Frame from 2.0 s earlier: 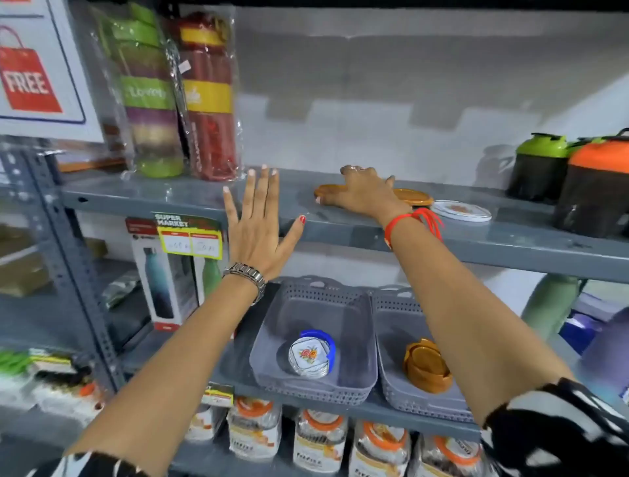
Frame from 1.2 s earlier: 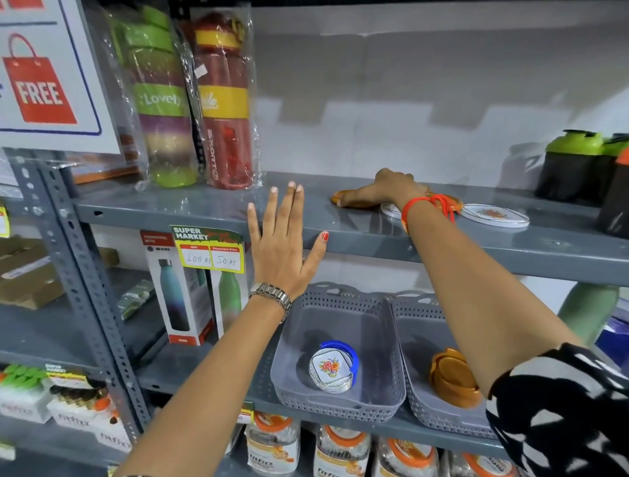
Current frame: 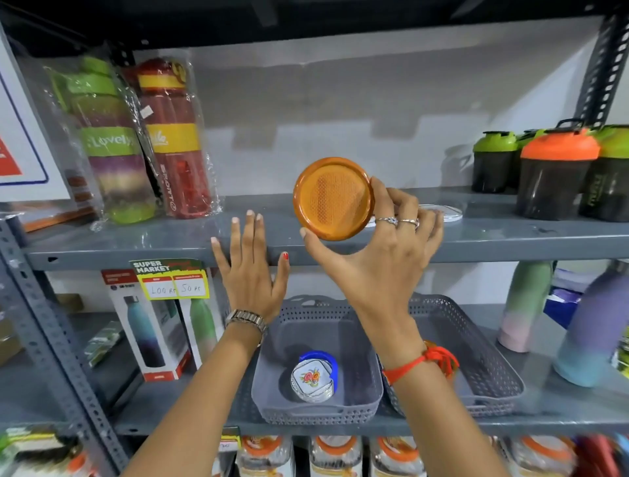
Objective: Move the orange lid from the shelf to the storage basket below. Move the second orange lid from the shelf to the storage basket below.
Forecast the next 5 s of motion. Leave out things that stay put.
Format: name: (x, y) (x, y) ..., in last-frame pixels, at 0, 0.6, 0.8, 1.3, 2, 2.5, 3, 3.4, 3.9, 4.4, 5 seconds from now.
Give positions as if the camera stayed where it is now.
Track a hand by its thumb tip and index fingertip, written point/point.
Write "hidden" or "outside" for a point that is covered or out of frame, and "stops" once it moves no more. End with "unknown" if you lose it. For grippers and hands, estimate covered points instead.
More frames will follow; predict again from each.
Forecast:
round orange lid: (334, 199) (428, 336) (428, 351) (424, 353) (429, 349) (429, 349) (429, 349) (429, 349) (429, 349) hidden hidden
round orange lid: (385, 211) (385, 211) (385, 211) (385, 211) (385, 211) (375, 208) (372, 209) (380, 168) (378, 165) (415, 279) (425, 354)
left hand: (286, 247)/(257, 214) (353, 267)/(329, 230) (351, 265)/(328, 230) (347, 266)/(333, 230) (348, 267)/(331, 230) (339, 250)/(317, 211) (337, 251)/(318, 211) (339, 246)/(317, 212) (340, 248)/(319, 211) (349, 262)/(331, 226) (357, 264)/(342, 230)
right hand: (308, 226)/(373, 187) (409, 343)/(454, 341) (414, 354)/(456, 360) (413, 362)/(443, 359) (444, 289)/(442, 282) (366, 200)/(394, 192) (360, 207)/(399, 200) (354, 188)/(406, 154) (343, 193)/(416, 146) (391, 302)/(447, 264) (410, 355)/(447, 355)

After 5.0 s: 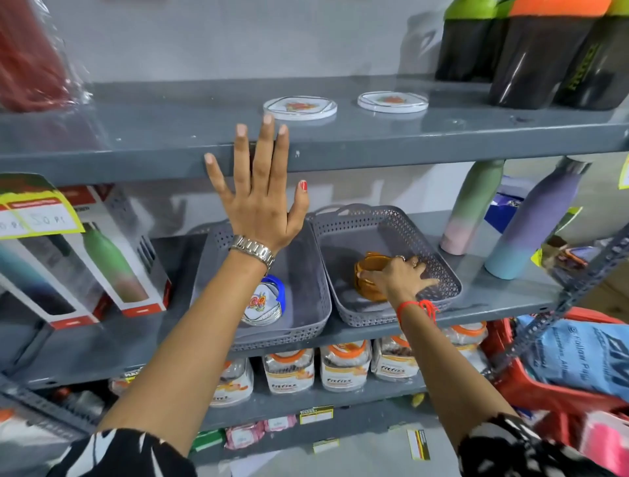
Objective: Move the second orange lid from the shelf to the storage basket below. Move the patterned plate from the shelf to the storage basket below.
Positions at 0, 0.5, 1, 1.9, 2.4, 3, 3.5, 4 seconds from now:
white floral patterned plate: (300, 107) (300, 107) (300, 107) (290, 105) (265, 32) (248, 24) (278, 271) (247, 301)
left hand: (296, 171)/(271, 122) (298, 174)/(276, 125) (299, 175)/(271, 116) (228, 141)/(175, 84) (228, 144)/(181, 92) (233, 147)/(191, 102) (227, 173)/(187, 114) (228, 172)/(190, 122)
right hand: (359, 270)/(394, 266) (359, 277)/(394, 266) (403, 202)/(407, 184) (269, 109)/(325, 100) (224, 79)/(303, 20) (194, 82)/(306, 2) (253, 300)/(300, 252) (225, 313)/(271, 297)

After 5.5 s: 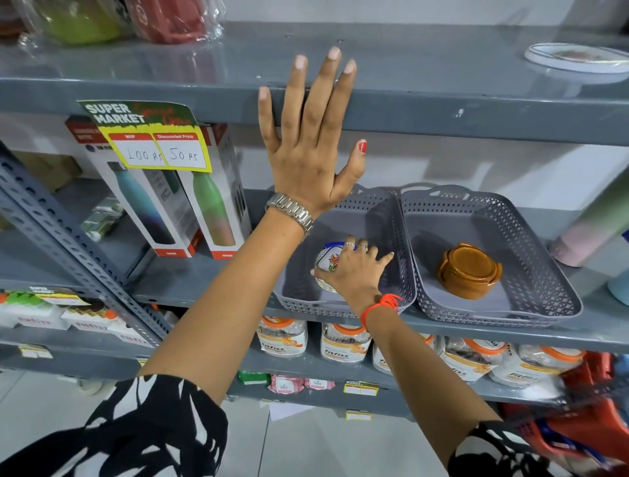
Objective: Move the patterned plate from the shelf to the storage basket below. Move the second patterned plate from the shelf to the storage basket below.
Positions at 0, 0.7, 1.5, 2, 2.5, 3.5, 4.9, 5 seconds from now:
white floral patterned plate: (331, 264) (353, 268) (353, 268) (353, 268) (353, 268) hidden hidden hidden
white floral patterned plate: (579, 57) (579, 57) (582, 5) outside outside (315, 273) (341, 262) (341, 261)
left hand: (359, 127)/(339, 62) (412, 101)/(385, 17) (478, 86)/outside (440, 87)/outside (435, 97)/(411, 14) (354, 138)/(338, 73) (329, 220)/(314, 199) (331, 225)/(320, 230)
right hand: (312, 269)/(352, 240) (562, 13)/(560, 15) (544, 24)/outside outside outside (298, 275)/(336, 276) (358, 243)/(360, 254) (364, 247)/(352, 258)

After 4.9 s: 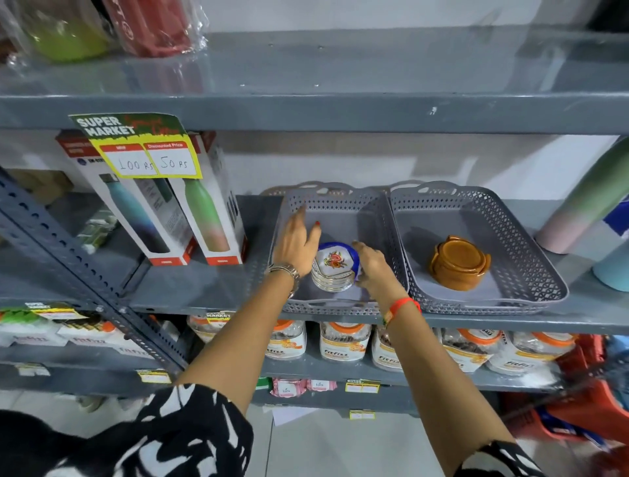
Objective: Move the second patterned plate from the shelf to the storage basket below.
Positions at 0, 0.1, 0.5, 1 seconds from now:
left hand: (319, 220)/(304, 200) (322, 225)/(312, 231) (305, 228)/(316, 256) (322, 214)/(313, 222)
right hand: (349, 241)/(352, 252) (356, 245)/(345, 256) (362, 234)/(352, 248) (393, 213)/(392, 222)

